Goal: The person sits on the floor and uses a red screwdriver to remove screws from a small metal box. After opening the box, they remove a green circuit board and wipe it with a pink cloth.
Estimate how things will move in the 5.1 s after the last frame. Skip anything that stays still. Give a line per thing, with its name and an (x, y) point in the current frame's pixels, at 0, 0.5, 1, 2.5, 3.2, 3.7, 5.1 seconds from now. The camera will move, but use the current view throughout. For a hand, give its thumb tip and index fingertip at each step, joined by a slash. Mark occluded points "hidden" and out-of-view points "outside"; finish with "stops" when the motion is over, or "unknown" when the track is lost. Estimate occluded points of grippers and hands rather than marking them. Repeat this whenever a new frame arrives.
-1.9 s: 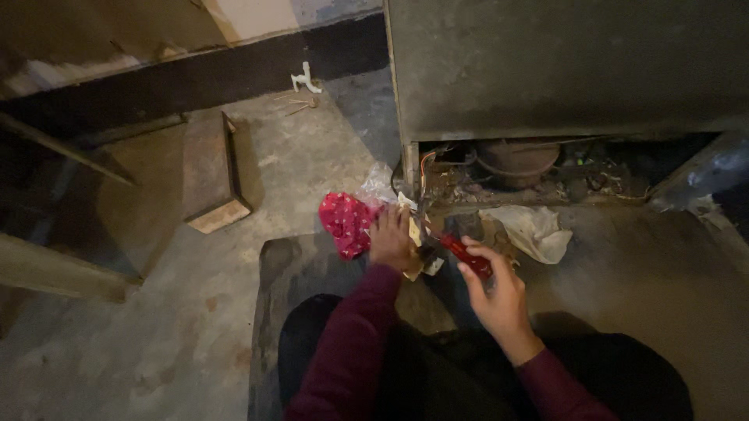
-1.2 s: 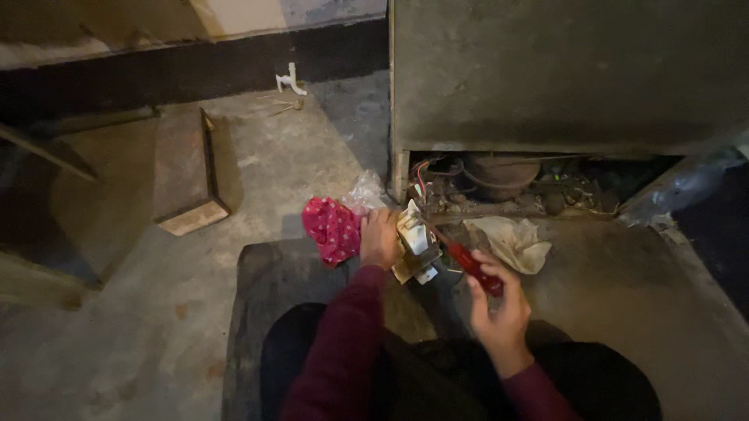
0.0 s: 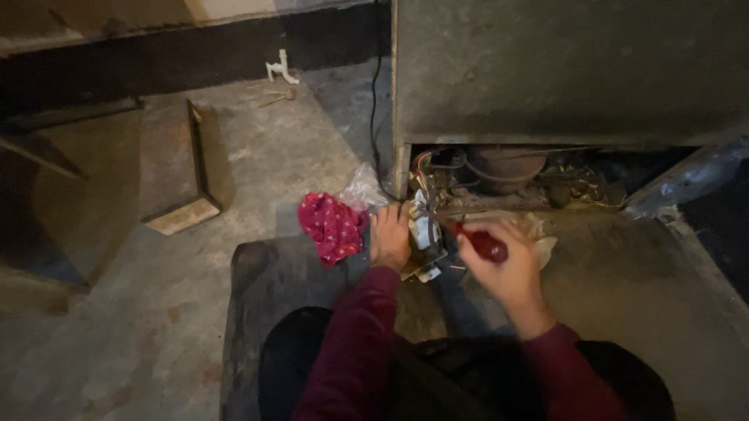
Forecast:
red-handled screwdriver: (470, 237) (467, 252) (469, 255) (467, 256) (474, 233) (476, 242) (490, 239)
left hand: (402, 232)/(405, 202) (402, 236)/(406, 201) (402, 243)/(408, 201) (405, 243)/(414, 206) (408, 242)/(412, 207) (404, 244)/(411, 208) (418, 207)/(419, 203)
right hand: (464, 241)/(470, 227) (459, 258)/(469, 247) (460, 257)/(469, 246) (458, 272)/(463, 256) (478, 244)/(493, 219) (469, 257)/(464, 243) (480, 259)/(496, 252)

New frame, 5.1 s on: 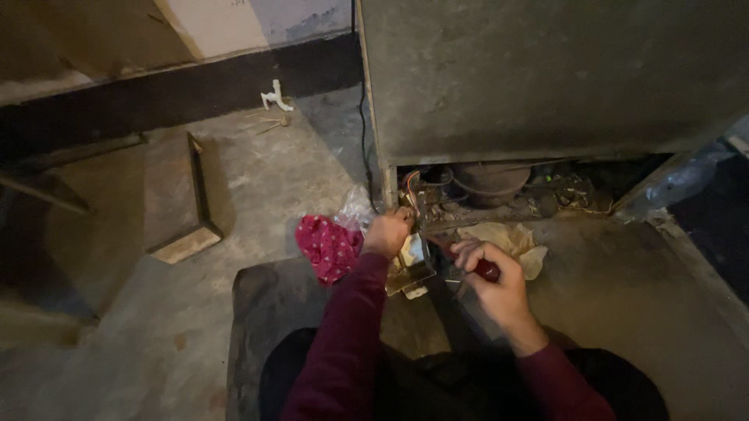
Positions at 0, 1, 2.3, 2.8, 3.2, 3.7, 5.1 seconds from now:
red-handled screwdriver: (466, 257) (472, 268) (443, 296) (494, 298) (476, 285) (472, 239) (444, 260)
beige vented box housing: (408, 260) (394, 257) (399, 260) (395, 252) (414, 265) (418, 264) (406, 261)
left hand: (404, 227)/(406, 222) (356, 247)/(352, 253) (379, 259)/(354, 235) (404, 246)/(378, 230) (410, 249)/(395, 240) (411, 270)/(403, 234) (386, 255)/(384, 246)
right hand: (459, 277)/(471, 270) (476, 289)/(493, 277) (444, 323)/(444, 324) (480, 296)/(485, 291) (486, 250)/(487, 245) (454, 242)/(465, 234) (420, 265)/(430, 238)

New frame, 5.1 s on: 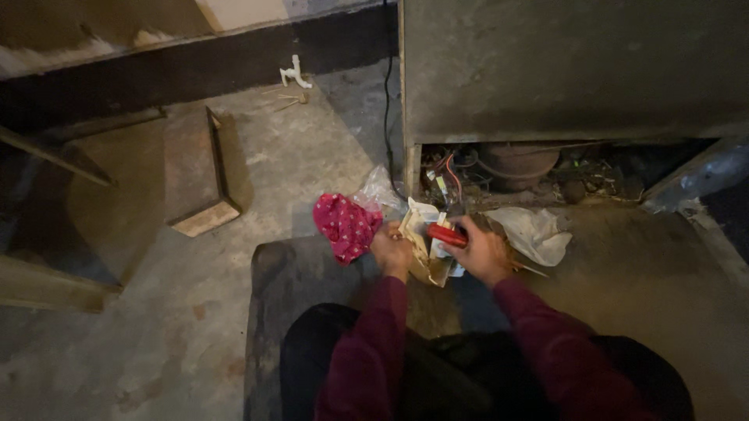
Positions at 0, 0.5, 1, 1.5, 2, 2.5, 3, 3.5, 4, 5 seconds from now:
red-handled screwdriver: (466, 242) (474, 228) (511, 237) (494, 251) (507, 248) (502, 258) (468, 283) (462, 293) (464, 287) (471, 289)
beige vented box housing: (424, 243) (412, 245) (349, 222) (407, 229) (419, 244) (422, 246) (423, 241) (427, 242) (426, 242) (427, 219)
green circuit board in white casing: (442, 240) (448, 243) (465, 235) (475, 233) stops
left hand: (404, 237)/(402, 228) (386, 234)/(389, 226) (320, 211)/(321, 213) (371, 221)/(371, 210) (397, 227)/(394, 211) (411, 239)/(419, 226) (406, 232)/(411, 217) (406, 238)/(414, 217) (404, 229)/(407, 217) (428, 237)/(436, 226)
right hand: (440, 246)/(452, 220) (447, 236)/(454, 207) (489, 240)/(487, 204) (478, 249)/(488, 237) (493, 242)/(507, 243) (483, 253)/(488, 252) (452, 286)/(452, 278) (447, 298)/(446, 286) (454, 291)/(453, 279) (457, 292)/(459, 281)

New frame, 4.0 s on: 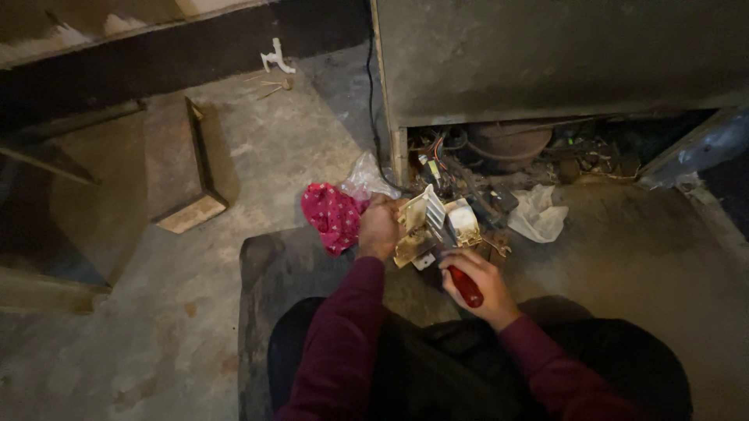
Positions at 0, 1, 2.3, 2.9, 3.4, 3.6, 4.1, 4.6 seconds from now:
red-handled screwdriver: (458, 275) (464, 276) (513, 256) (519, 268) (515, 263) (509, 257) (528, 249) (509, 257)
beige vented box housing: (420, 228) (419, 205) (436, 251) (433, 242) (433, 238) (434, 240) (432, 242) (418, 237)
left hand: (397, 216)/(399, 204) (421, 224)/(429, 212) (406, 233)/(400, 232) (419, 231)/(410, 203) (421, 231)/(406, 200) (421, 231)/(407, 201) (419, 229)/(410, 209) (393, 215)/(378, 217)
right hand: (447, 279)/(446, 267) (450, 280)/(452, 269) (496, 249)/(498, 250) (496, 251)/(503, 255) (501, 247)/(510, 245) (496, 248)/(500, 245) (520, 239)/(522, 238) (492, 246)/(496, 247)

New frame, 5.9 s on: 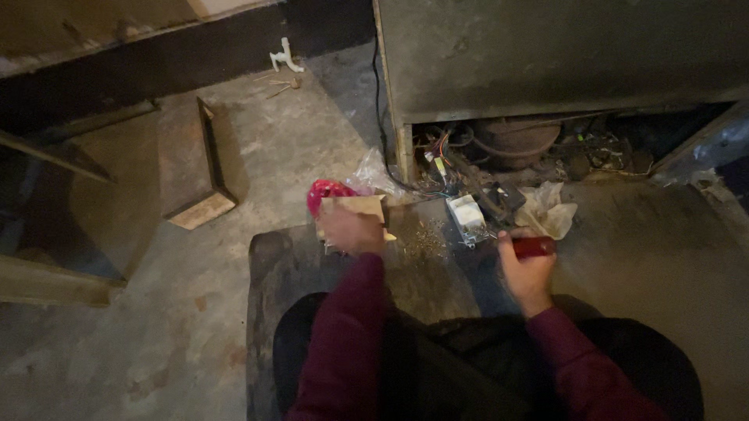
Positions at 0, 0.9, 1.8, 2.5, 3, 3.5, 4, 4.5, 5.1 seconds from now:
red-handled screwdriver: (522, 247) (526, 246) (542, 264) (566, 211) (555, 218) (561, 219) (563, 221) (543, 230) (536, 243)
green circuit board in white casing: (467, 218) (457, 211) (446, 222) (454, 222) (454, 226) (446, 231) (453, 232) stops
left hand: (362, 209)/(354, 198) (467, 232)/(454, 206) (424, 213)/(434, 217) (431, 208)/(457, 216) (444, 214)/(452, 218) (438, 220)/(443, 222) stops
right hand: (502, 236)/(504, 240) (507, 231)/(509, 237) (521, 241)/(520, 241) (553, 210)/(557, 204) (543, 212)/(554, 205) (548, 212)/(554, 211) (555, 214)/(558, 213) (525, 230)/(536, 217) (514, 244)/(526, 231)

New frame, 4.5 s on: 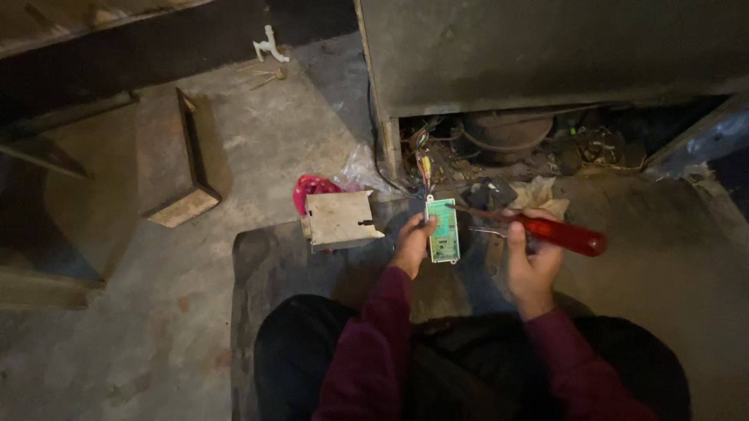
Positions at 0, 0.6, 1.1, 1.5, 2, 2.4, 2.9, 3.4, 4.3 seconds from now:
red-handled screwdriver: (534, 227) (526, 240) (523, 221) (494, 220) (499, 211) (573, 216) (529, 245) (521, 239) (562, 220)
green circuit board in white casing: (442, 230) (441, 229) (440, 226) (440, 226) (443, 226) (444, 227) (442, 227) (442, 229) (416, 227)
left hand: (435, 218)/(439, 214) (432, 218)/(435, 211) (431, 213)/(438, 216) (428, 214)/(437, 213) (433, 214)/(438, 212) (435, 215)/(435, 212) (435, 218)/(434, 210) (435, 218)/(433, 212) (406, 217)/(429, 212)
right hand: (515, 226)/(526, 212) (504, 241)/(516, 227) (518, 217)/(514, 216) (478, 231)/(494, 214) (490, 224)/(504, 207) (543, 219)/(579, 203) (493, 236)/(518, 224) (490, 231)/(506, 224) (538, 214)/(543, 208)

